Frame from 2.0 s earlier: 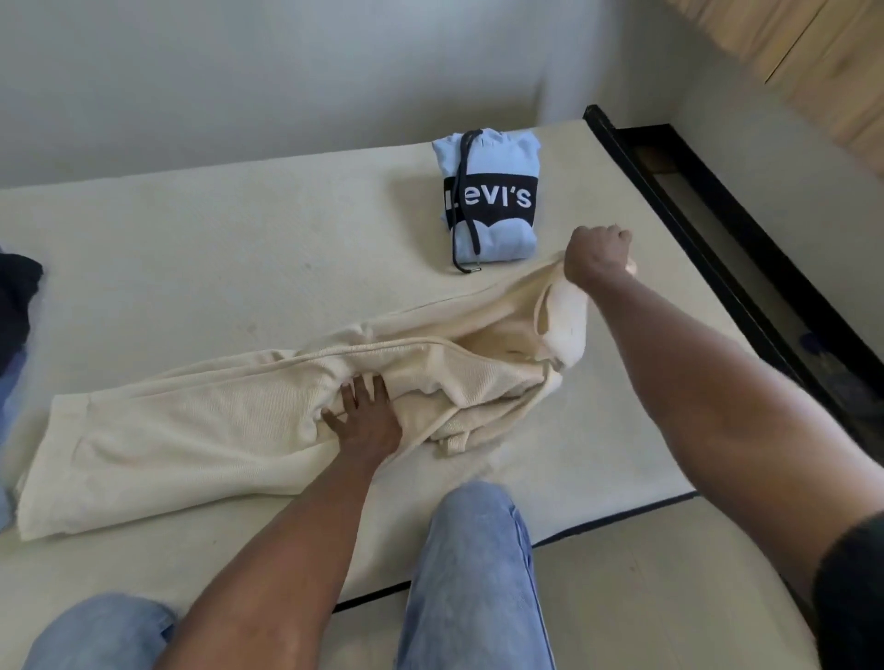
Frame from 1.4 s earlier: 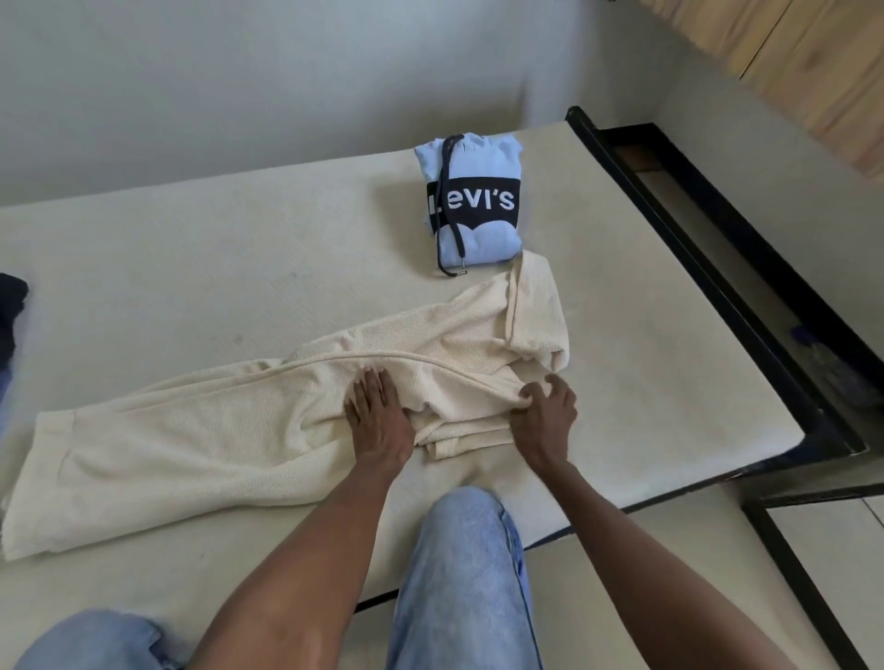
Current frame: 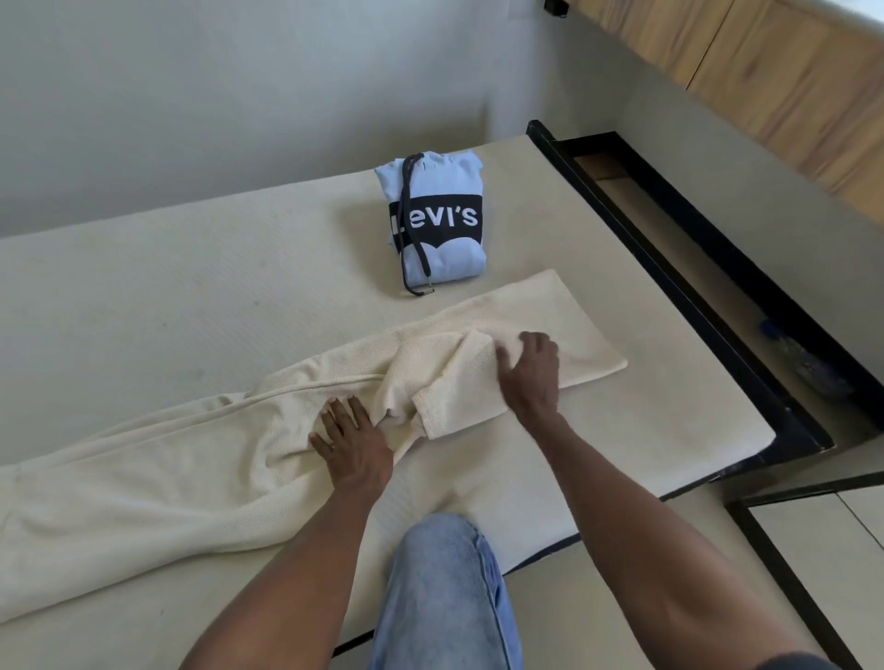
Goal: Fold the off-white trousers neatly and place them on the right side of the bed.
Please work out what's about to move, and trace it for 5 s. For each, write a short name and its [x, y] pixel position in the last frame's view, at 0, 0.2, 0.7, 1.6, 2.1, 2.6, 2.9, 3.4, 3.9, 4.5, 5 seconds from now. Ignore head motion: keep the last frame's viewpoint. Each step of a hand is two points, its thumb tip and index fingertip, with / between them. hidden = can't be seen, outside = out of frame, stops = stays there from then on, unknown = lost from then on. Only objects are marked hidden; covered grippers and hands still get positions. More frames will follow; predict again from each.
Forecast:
off-white trousers: [283, 445] [294, 443] [309, 442] [299, 435] [293, 432] [299, 422] [308, 431] [321, 432] [333, 429] [332, 425] [317, 429]
left hand: [388, 443]/[346, 398] [393, 423]/[360, 389] [403, 412]/[393, 374] [391, 381]/[393, 366] [389, 366]/[396, 363] [376, 315]/[377, 315] [415, 365]/[397, 340] [442, 395]/[422, 358] [278, 407]/[281, 383] [211, 388]/[218, 377] [429, 376]/[417, 358]
right hand: [499, 346]/[522, 345] [428, 445]/[458, 401] [618, 334]/[635, 328] [569, 332]/[571, 333] [603, 344]/[598, 339] [592, 322]/[593, 329] [575, 348]/[588, 358] [604, 388]/[630, 386] [468, 351]/[452, 331] [465, 326]/[462, 316] [539, 338]/[534, 309]

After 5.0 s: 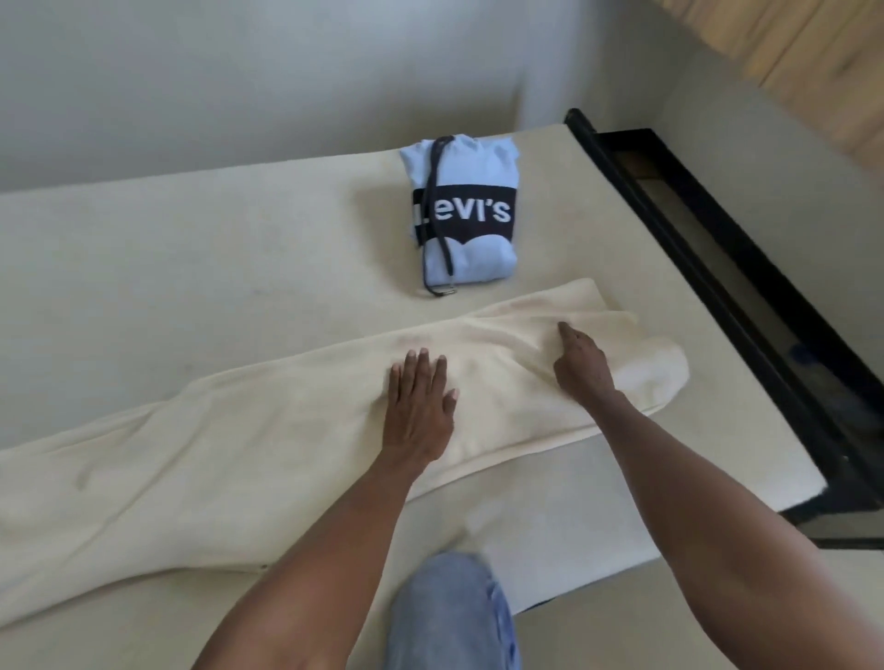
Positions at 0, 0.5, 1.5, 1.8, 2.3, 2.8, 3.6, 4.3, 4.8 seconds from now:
off-white trousers: [318, 442] [355, 425] [349, 428] [348, 440] [298, 449] [297, 451] [331, 455] [211, 496] [225, 473]
left hand: [447, 392]/[434, 368] [475, 368]/[451, 334] [261, 487]/[239, 455] [72, 508]/[80, 505] outside [105, 475]/[72, 450] [493, 416]/[470, 374] [415, 311]/[433, 339] [199, 486]/[199, 464]
right hand: [572, 356]/[568, 322] [639, 299]/[633, 285] [347, 459]/[356, 418] [271, 489]/[246, 432] [154, 519]/[139, 474] [153, 502]/[167, 465] [605, 372]/[619, 352] [434, 366]/[440, 353] [320, 484]/[336, 451]

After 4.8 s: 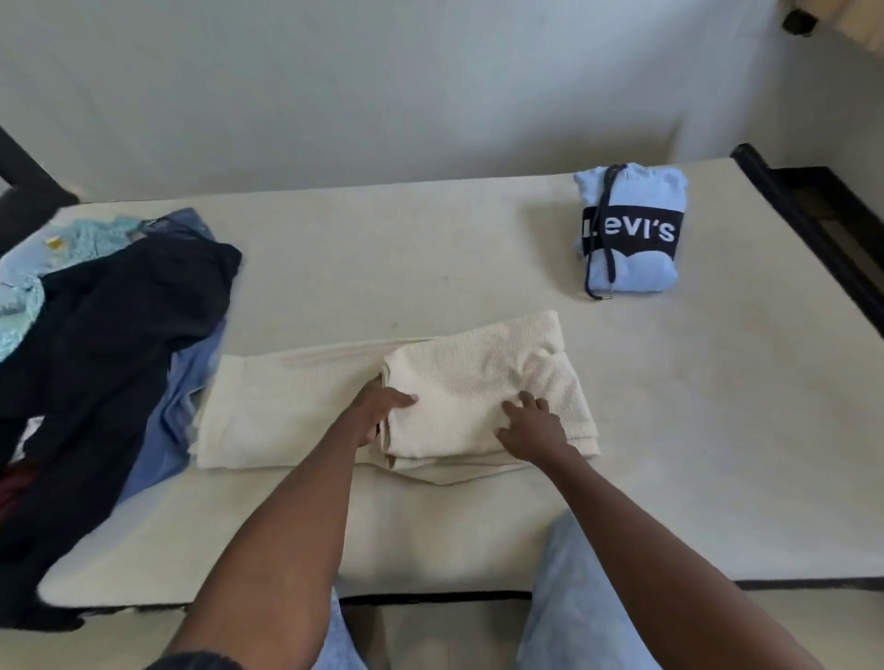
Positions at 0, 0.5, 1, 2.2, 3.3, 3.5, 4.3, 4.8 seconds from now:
off-white trousers: [428, 401] [421, 399] [403, 402] [344, 413] [416, 440] [368, 443] [365, 419] [402, 419]
left hand: [415, 403]/[410, 391] [373, 396]/[377, 389] [371, 419]/[340, 388] [307, 429]/[276, 404] [471, 307]/[486, 340] [364, 382]/[374, 367] [342, 413]/[330, 425] [384, 420]/[386, 416]
right hand: [496, 425]/[505, 406] [515, 411]/[516, 395] [495, 419]/[499, 399] [439, 421]/[454, 397] [478, 345]/[487, 336] [343, 408]/[343, 409] [425, 419]/[463, 419] [453, 419]/[460, 399]

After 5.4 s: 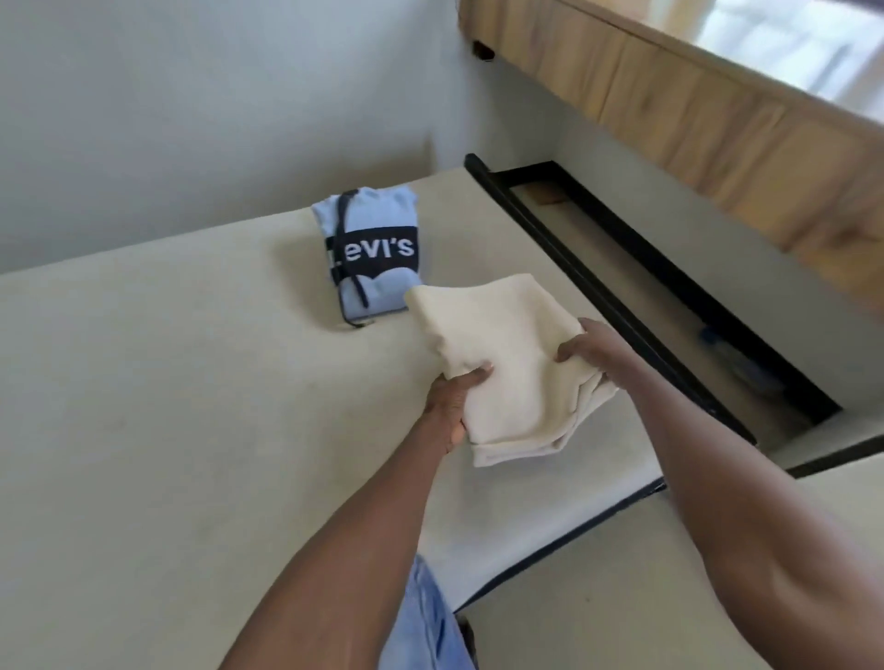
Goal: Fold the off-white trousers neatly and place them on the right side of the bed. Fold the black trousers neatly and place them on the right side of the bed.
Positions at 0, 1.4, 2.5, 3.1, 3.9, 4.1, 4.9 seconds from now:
off-white trousers: [514, 366] hidden [493, 370] stops
black drawstring trousers: hidden outside [78, 591] [83, 595] [66, 619] [69, 617] [117, 567]
left hand: [495, 375]/[488, 366] outside outside [25, 622]/[5, 638] outside outside [11, 493]/outside
right hand: [559, 356]/[560, 335] outside [270, 483]/[281, 488] [94, 591]/[155, 486] [73, 572]/[105, 513] [73, 571]/[104, 517] [244, 430]/[276, 376]

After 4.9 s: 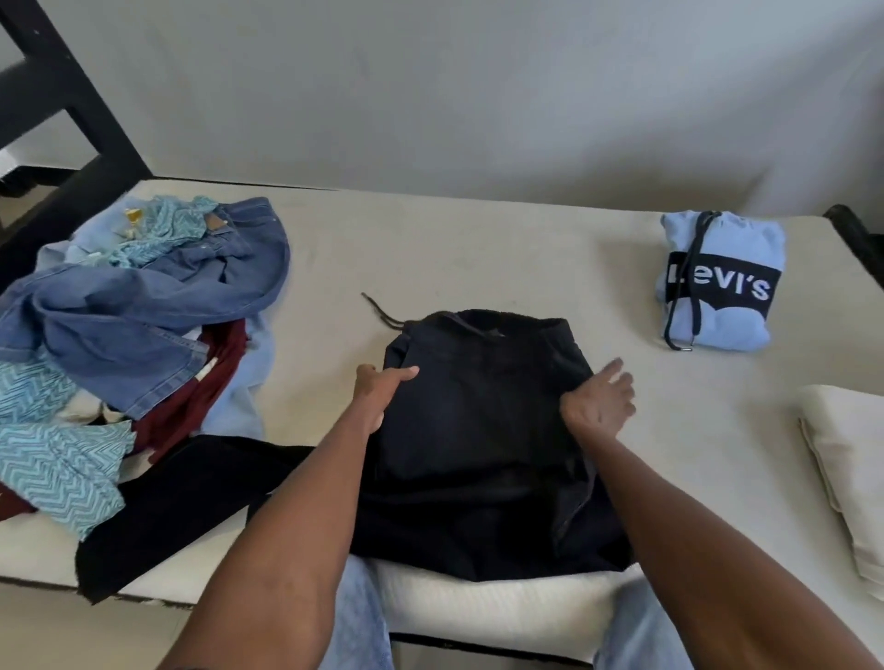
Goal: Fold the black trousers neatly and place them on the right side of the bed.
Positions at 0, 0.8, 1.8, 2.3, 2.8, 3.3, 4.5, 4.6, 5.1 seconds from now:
black drawstring trousers: [470, 463] [496, 459] [501, 458] [504, 367] [500, 408] [480, 422] [454, 278] [444, 274] [344, 318]
left hand: [421, 369]/[392, 377] [422, 332]/[441, 269] [457, 220]/[460, 230] [569, 126]/[530, 129] [549, 153]/[556, 153] [514, 81]/[526, 69] outside outside outside
right hand: [578, 403]/[620, 369] [623, 351]/[625, 275] [720, 242]/[729, 230] [617, 136]/[639, 136] [569, 167]/[573, 150] [489, 217]/[542, 190] [525, 281]/[542, 265] [482, 270]/[502, 228] [383, 316]/[374, 310]

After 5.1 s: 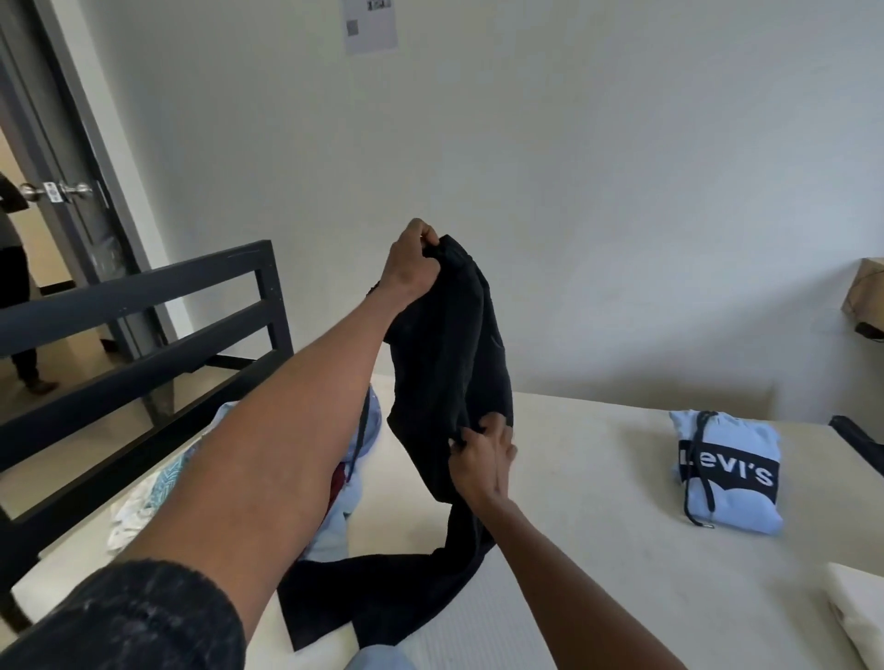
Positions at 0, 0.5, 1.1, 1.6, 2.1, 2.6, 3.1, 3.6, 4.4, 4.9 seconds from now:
black drawstring trousers: [442, 435] [464, 434] [619, 466] [597, 532] [590, 576] [575, 574] [553, 580] [546, 566] [553, 569] [564, 569]
left hand: [423, 270]/[434, 246] [397, 276]/[394, 250] [440, 371]/[420, 357] [419, 457]/[427, 453] [418, 533]/[396, 523] [381, 526]/[368, 537] [510, 587]/[488, 555] [512, 590]/[490, 556] [574, 601]/[563, 578] [568, 605]/[562, 578]
right hand: [459, 441]/[453, 440] [546, 417]/[543, 407] [685, 393]/[667, 394] [635, 464]/[625, 471] [537, 585]/[540, 566] [538, 584]/[541, 581] [586, 657]/[595, 600] [692, 569]/[687, 577] [639, 607]/[678, 654] [815, 577]/[794, 579]

